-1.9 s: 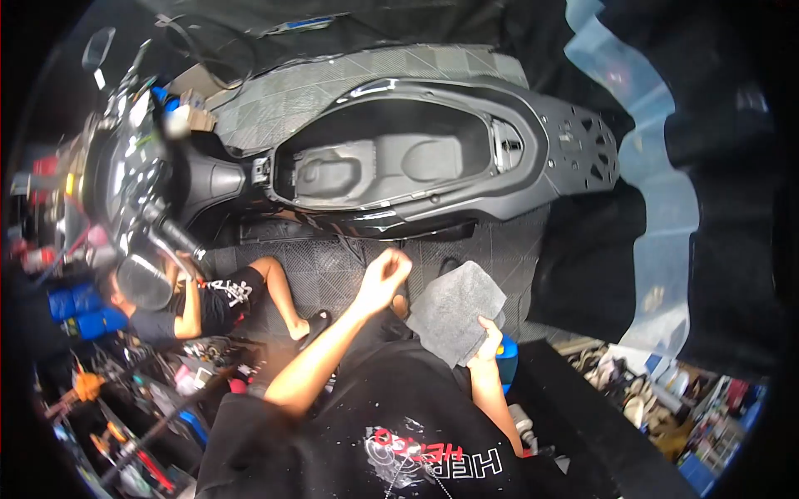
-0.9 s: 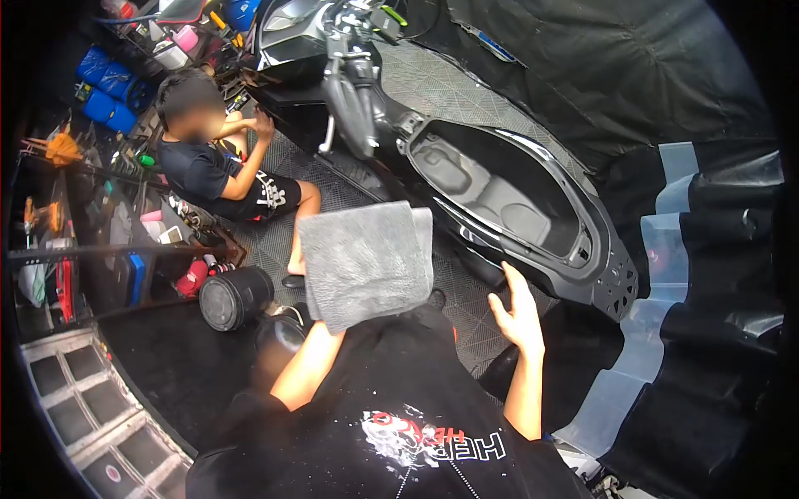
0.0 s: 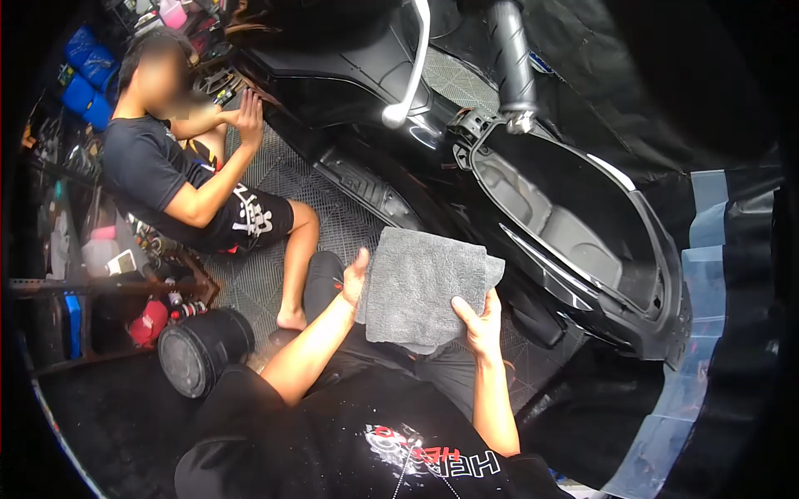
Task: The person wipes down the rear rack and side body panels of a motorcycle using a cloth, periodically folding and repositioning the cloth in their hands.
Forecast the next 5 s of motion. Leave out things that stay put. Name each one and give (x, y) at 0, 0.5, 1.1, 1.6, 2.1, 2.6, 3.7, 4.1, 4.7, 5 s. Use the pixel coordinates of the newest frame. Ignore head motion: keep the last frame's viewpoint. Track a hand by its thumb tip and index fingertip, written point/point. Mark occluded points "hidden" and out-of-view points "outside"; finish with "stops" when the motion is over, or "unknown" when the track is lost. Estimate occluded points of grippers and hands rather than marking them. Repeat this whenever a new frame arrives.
gray microfiber cloth: (424, 289) (398, 271) (394, 269) (372, 255) (402, 152) (400, 137) (398, 116) (405, 153) (423, 172) (419, 171)
left hand: (362, 250)/(405, 256) (363, 254)/(382, 253) (372, 258)/(377, 247) (355, 245)/(368, 241) (425, 166)/(417, 134) (426, 143)/(436, 121) (435, 123)/(438, 107) (425, 162)/(433, 141) (440, 189)/(443, 162) (444, 190)/(442, 159)
right hand: (452, 302)/(465, 275) (408, 284)/(423, 264) (402, 285)/(410, 266) (358, 294)/(358, 265) (409, 304)/(424, 280) (413, 300)/(428, 277) (415, 304)/(428, 283) (410, 308)/(423, 288) (423, 311)/(435, 290) (423, 315)/(435, 294)

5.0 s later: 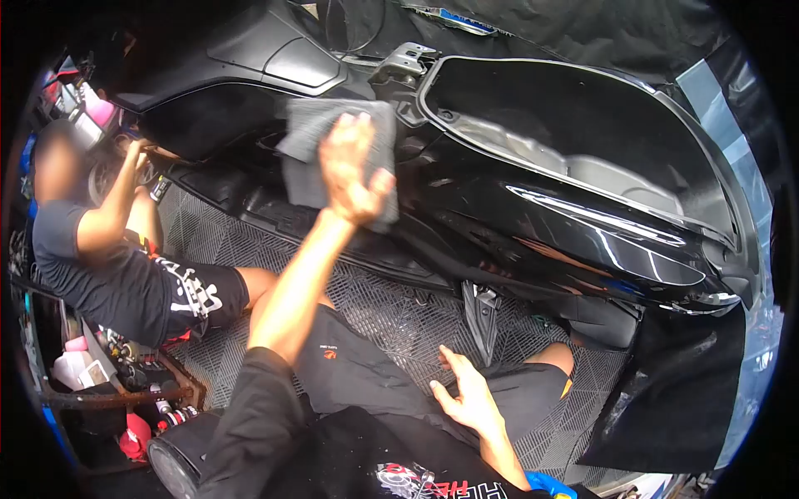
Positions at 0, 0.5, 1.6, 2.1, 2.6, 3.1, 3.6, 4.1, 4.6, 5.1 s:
gray microfiber cloth: (341, 157) (308, 145) (427, 183) (608, 242) (605, 403) (543, 401) (544, 379) (682, 412) (483, 215) (612, 291)
left hand: (395, 174)/(372, 125) (350, 147)/(334, 113) (450, 217)/(455, 189) (644, 286)/(669, 263) (649, 382)/(660, 368) (546, 380)/(567, 361) (545, 412)/(563, 356) (434, 309)/(434, 308) (378, 244)/(376, 250) (387, 249)/(383, 254)
right hand: (435, 385)/(444, 348) (455, 392)/(468, 356) (455, 393)/(461, 360) (463, 399)/(467, 367) (566, 415)/(595, 386) (538, 426)/(570, 368) (502, 432)/(571, 374) (647, 414)/(666, 383) (451, 276)/(447, 209) (530, 285)/(563, 253)

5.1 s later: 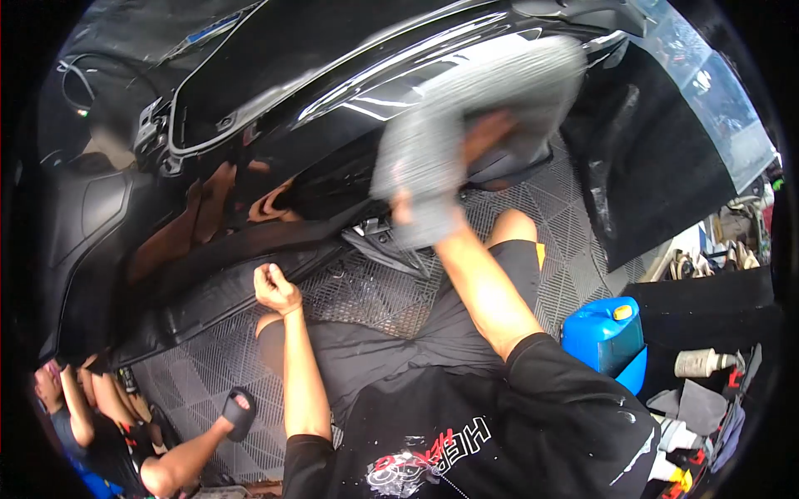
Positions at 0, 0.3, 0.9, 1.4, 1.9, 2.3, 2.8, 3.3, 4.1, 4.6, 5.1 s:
gray microfiber cloth: (468, 125) (419, 176) (205, 215) (98, 293) (88, 320) (92, 321) (98, 302) (77, 317) (73, 337) (69, 360) (81, 352)
left hand: (270, 264)/(272, 269) (268, 272)/(275, 274) (249, 274)/(249, 279) (224, 284)/(220, 286) (227, 287)/(224, 285) (229, 285)/(225, 282) (228, 284)/(224, 286) (225, 285)/(222, 286) (219, 288)/(221, 293) (218, 288)/(219, 292) (226, 285)/(221, 281)
right hand: (388, 187)/(384, 137) (399, 217)/(385, 181) (233, 270)/(182, 242) (122, 328)/(83, 311) (121, 346)/(80, 340) (123, 349)/(87, 344) (126, 327)/(87, 325) (107, 342)/(71, 339) (106, 357)/(73, 360) (101, 376)/(72, 382) (111, 379)/(82, 376)

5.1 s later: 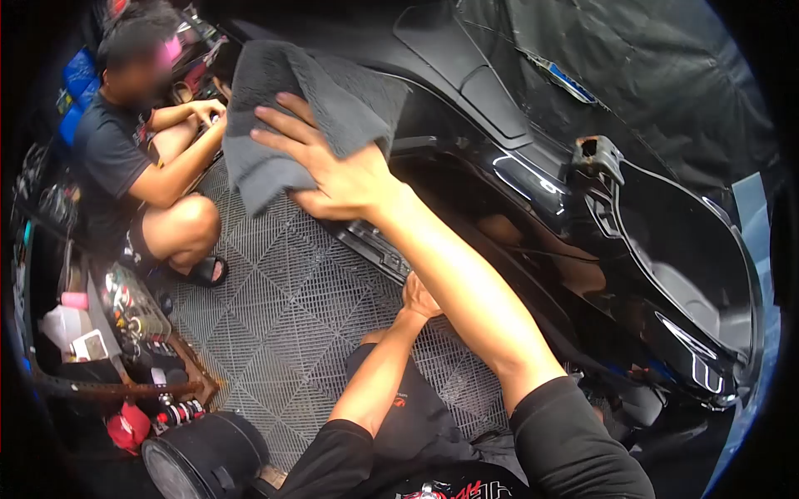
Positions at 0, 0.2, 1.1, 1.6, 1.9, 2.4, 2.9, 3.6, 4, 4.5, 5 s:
gray microfiber cloth: (310, 122) (436, 147) (433, 120) (408, 117) (383, 129) (404, 138) (416, 312) (421, 409) (421, 401) (429, 413) (477, 494)
left hand: (455, 282)/(450, 271) (454, 281)/(448, 280) (456, 278)/(448, 279) (454, 282)/(449, 272) (454, 282)/(448, 282) (455, 281)/(449, 274) (433, 299)/(423, 281) (369, 415)/(364, 398) (381, 423)/(374, 402) (398, 429)/(370, 395) (347, 407)/(310, 390)
right hand: (295, 194)/(265, 130) (392, 196)/(396, 132) (382, 174)/(380, 99) (358, 174)/(360, 95) (364, 192)/(332, 121) (369, 196)/(359, 132) (507, 313)/(476, 297) (450, 392)/(433, 380) (414, 459)/(411, 429) (473, 394)/(469, 387) outside

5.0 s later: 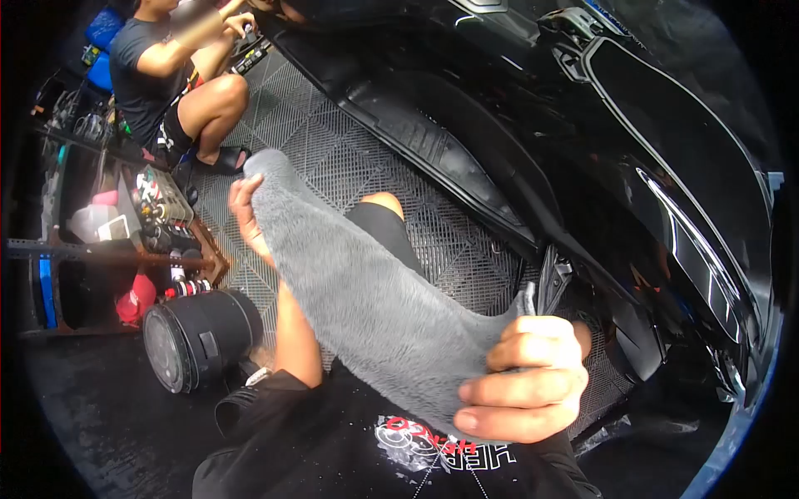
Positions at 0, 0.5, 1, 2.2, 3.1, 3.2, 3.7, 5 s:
gray microfiber cloth: (375, 306) (435, 285) (477, 284) (358, 150) (323, 7) outside outside (438, 58)
left hand: (289, 198)/(261, 178) (405, 206)/(424, 202) (416, 271)/(428, 251) (336, 87)/(334, 95) (352, 94)/(356, 84) (350, 93)/(352, 85) (358, 96)/(360, 87) (360, 88)/(351, 85)
right hand: (461, 400)/(461, 398) (468, 219)/(479, 193) (489, 269)/(497, 248) (404, 154)/(393, 136) (288, 37)/outside (336, 24)/outside (344, 15)/outside (392, 78)/(419, 35)

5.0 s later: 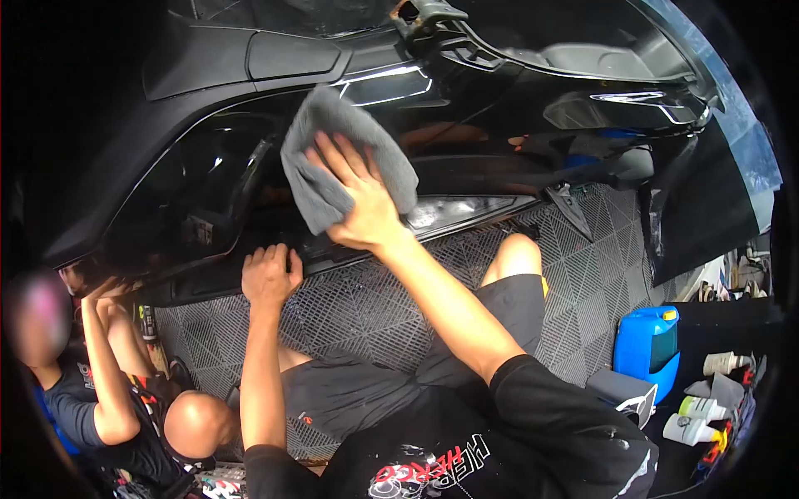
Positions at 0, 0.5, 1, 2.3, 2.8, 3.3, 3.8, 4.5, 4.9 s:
gray microfiber cloth: (346, 160) (346, 151) (252, 248) (272, 371) (306, 408) (120, 357) (85, 290) (80, 295) (120, 279)
left hand: (292, 252)/(283, 259) (291, 261)/(285, 264) (228, 252)/(245, 218) (293, 336)/(284, 319) (331, 404)/(338, 384) (90, 353)/(87, 328) (66, 277)/(55, 279) (62, 289)/(55, 288) (172, 280)/(126, 252)
right hand: (325, 218)/(309, 156) (298, 192)/(311, 136) (275, 222)/(237, 199) (265, 377)/(249, 384) (279, 372)/(275, 351) (353, 259)/(340, 240) (354, 261)/(341, 242) stops

